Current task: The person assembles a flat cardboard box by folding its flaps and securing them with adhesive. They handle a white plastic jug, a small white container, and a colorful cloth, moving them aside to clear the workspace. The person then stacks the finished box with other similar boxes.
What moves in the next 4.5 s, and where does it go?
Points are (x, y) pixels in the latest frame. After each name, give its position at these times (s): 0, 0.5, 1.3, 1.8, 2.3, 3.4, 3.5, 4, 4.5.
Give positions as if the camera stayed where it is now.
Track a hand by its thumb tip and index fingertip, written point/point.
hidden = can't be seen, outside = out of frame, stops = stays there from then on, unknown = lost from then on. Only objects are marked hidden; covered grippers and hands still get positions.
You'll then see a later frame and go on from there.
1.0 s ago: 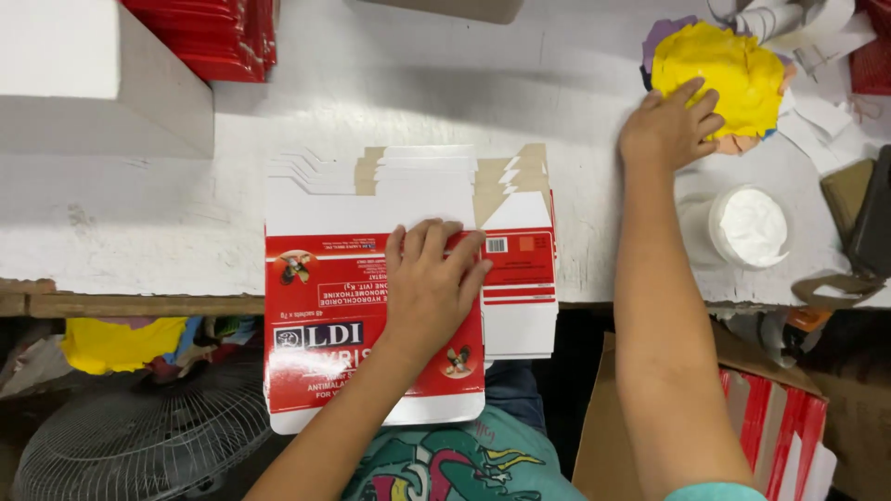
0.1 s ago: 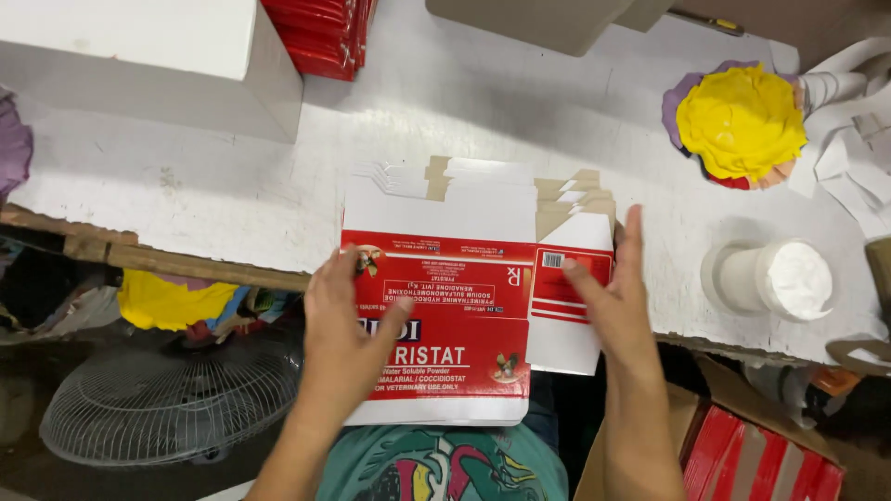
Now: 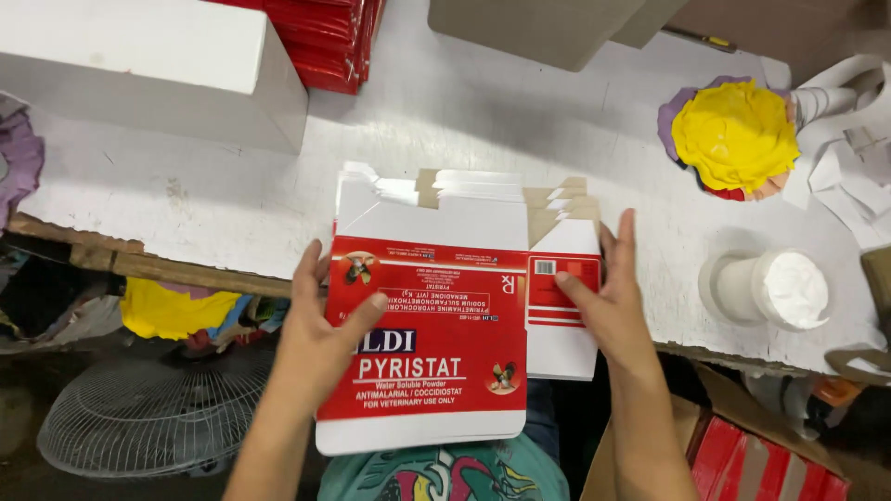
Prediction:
stack of flat red and white cartons: (459, 306) (483, 194) (472, 269) (470, 261) (464, 265) (502, 146) (489, 191) (470, 161) (477, 208)
left hand: (383, 288)/(324, 242) (331, 183)/(317, 136) (404, 267)/(382, 206) (409, 262)/(386, 203) (535, 223)/(517, 214) (301, 178)/(258, 123) (321, 198)/(292, 151) (303, 82)/(297, 69) outside
right hand: (561, 272)/(632, 208) (672, 175)/(788, 74) (574, 233)/(638, 184) (572, 233)/(620, 182) (574, 231)/(622, 180) (663, 213)/(837, 150) (609, 210)/(723, 108) (613, 159)/(678, 92) (584, 190)/(649, 154)

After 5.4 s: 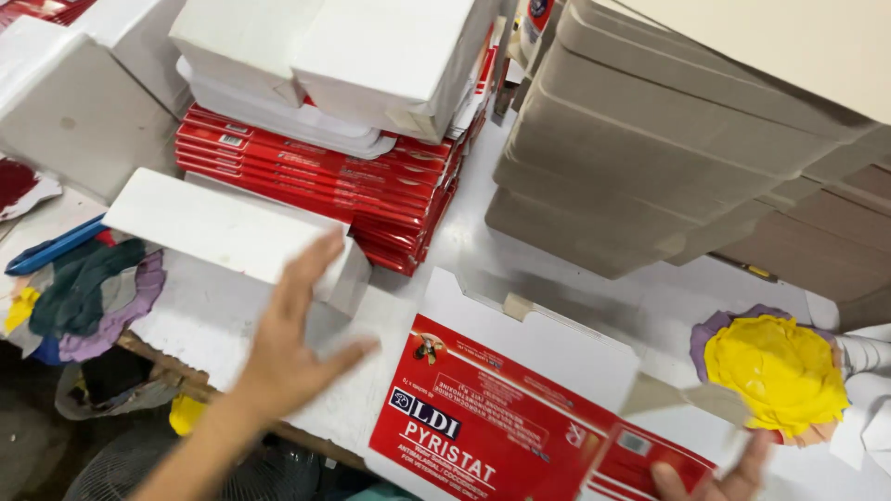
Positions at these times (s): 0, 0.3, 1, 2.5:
stack of flat red and white cartons: (536, 411) (500, 440) (241, 425) (217, 397)
long white box: (234, 239) (234, 239) (194, 253) (268, 345)
left hand: (378, 334)/(335, 232) (320, 407)/(329, 364) (135, 387)/(153, 388) (174, 293)/(187, 291)

